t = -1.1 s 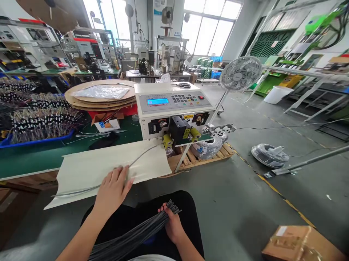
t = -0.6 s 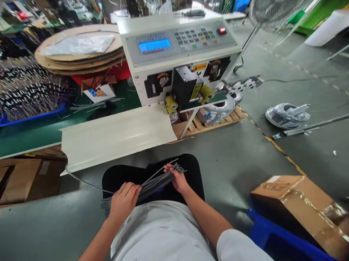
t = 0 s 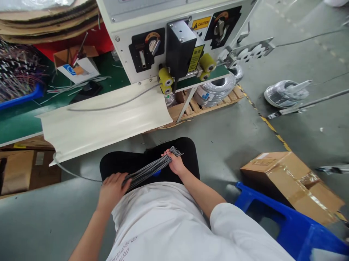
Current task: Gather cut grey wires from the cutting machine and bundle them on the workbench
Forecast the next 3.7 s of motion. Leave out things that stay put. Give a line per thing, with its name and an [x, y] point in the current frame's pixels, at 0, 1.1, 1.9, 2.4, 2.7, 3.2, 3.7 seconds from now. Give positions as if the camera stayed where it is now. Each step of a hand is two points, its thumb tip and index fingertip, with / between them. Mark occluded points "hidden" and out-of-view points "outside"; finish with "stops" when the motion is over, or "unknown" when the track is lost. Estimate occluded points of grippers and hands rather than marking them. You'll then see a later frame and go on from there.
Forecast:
bundle of grey wires: [146, 172] [139, 177] stops
cut grey wire: [115, 106] [115, 106] [97, 158] [112, 196] [108, 199] [112, 198] hidden
left hand: [129, 180]/[127, 175] [123, 143]/[117, 128] [97, 161]/[95, 158] [125, 193]/[130, 186] [123, 193]/[126, 186] [128, 196]/[133, 189] [120, 179]/[123, 172]

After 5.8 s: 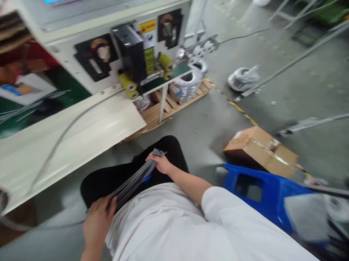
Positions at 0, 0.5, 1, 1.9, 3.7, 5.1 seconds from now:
bundle of grey wires: [131, 186] [138, 182] [129, 188] [126, 190] [133, 184] [127, 186]
cut grey wire: [64, 133] [64, 133] [64, 133] [46, 196] hidden hidden
cut grey wire: hidden hidden hidden hidden [84, 145] [96, 216]

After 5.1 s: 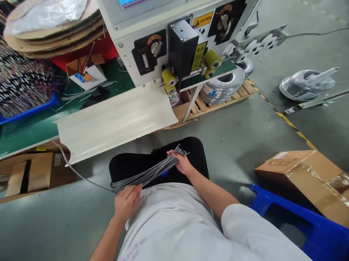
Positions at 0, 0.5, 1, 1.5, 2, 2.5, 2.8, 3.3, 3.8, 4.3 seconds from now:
bundle of grey wires: [147, 175] [147, 175] [147, 177] [146, 177] [153, 172] [153, 173] [148, 175] [145, 176] [148, 174] [146, 178]
cut grey wire: hidden [103, 136] [103, 136] [103, 136] [108, 137] [117, 180] [118, 190] [119, 195] hidden hidden
cut grey wire: hidden hidden hidden hidden hidden hidden hidden [122, 102] [122, 102] [113, 132]
left hand: [138, 189]/[142, 185] [138, 189]/[141, 184] [119, 185]/[119, 182] [128, 154]/[130, 149] [134, 135]/[126, 122] [129, 176]/[131, 173] [142, 187]/[143, 185] [137, 189]/[138, 185] [132, 184]/[133, 180] [133, 139]/[128, 125]

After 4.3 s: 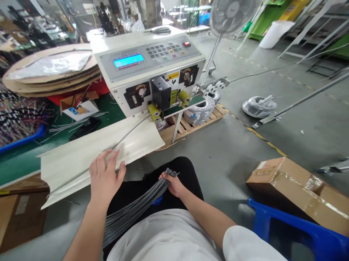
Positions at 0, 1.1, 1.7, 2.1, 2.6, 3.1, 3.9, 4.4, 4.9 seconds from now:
bundle of grey wires: [136, 208] [136, 205] [138, 204] [137, 206] [137, 207] [140, 202] [138, 204] [151, 195] [137, 206]
cut grey wire: [101, 159] [99, 210] [109, 234] [105, 237] hidden hidden hidden hidden hidden
cut grey wire: hidden hidden [112, 149] [112, 149] [112, 149] [112, 149] [100, 174] [120, 201] [136, 223]
left hand: [123, 164]/[118, 151] [109, 203]/[111, 199] [130, 223]/[132, 220] [128, 224]/[128, 219] unknown

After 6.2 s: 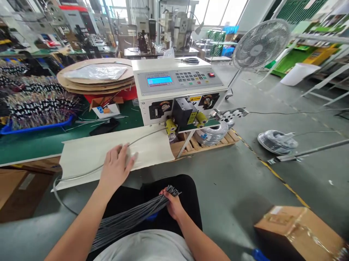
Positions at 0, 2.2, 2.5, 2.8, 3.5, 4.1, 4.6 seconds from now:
bundle of grey wires: [134, 216] [142, 215] [135, 217] [138, 213] [137, 214] [134, 215] [134, 216]
cut grey wire: hidden [110, 158] [110, 158] [113, 162] [99, 223] [92, 239] [104, 230]

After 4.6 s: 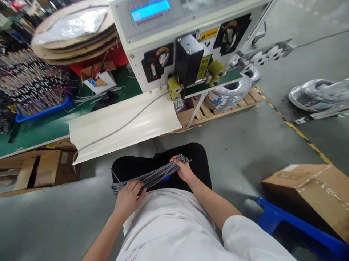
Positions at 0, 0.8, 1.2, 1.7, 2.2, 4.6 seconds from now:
cut grey wire: [117, 130] [124, 134] [120, 146] [119, 191] [120, 200] hidden
left hand: [143, 187]/[144, 184] [145, 126]/[138, 112] [130, 145]/[129, 133] [129, 186]/[133, 179] [135, 198]/[137, 193] unknown
right hand: [174, 159]/[175, 157] [175, 159]/[175, 158] [174, 160]/[174, 157] [174, 161]/[173, 156] [175, 166]/[175, 161] unknown

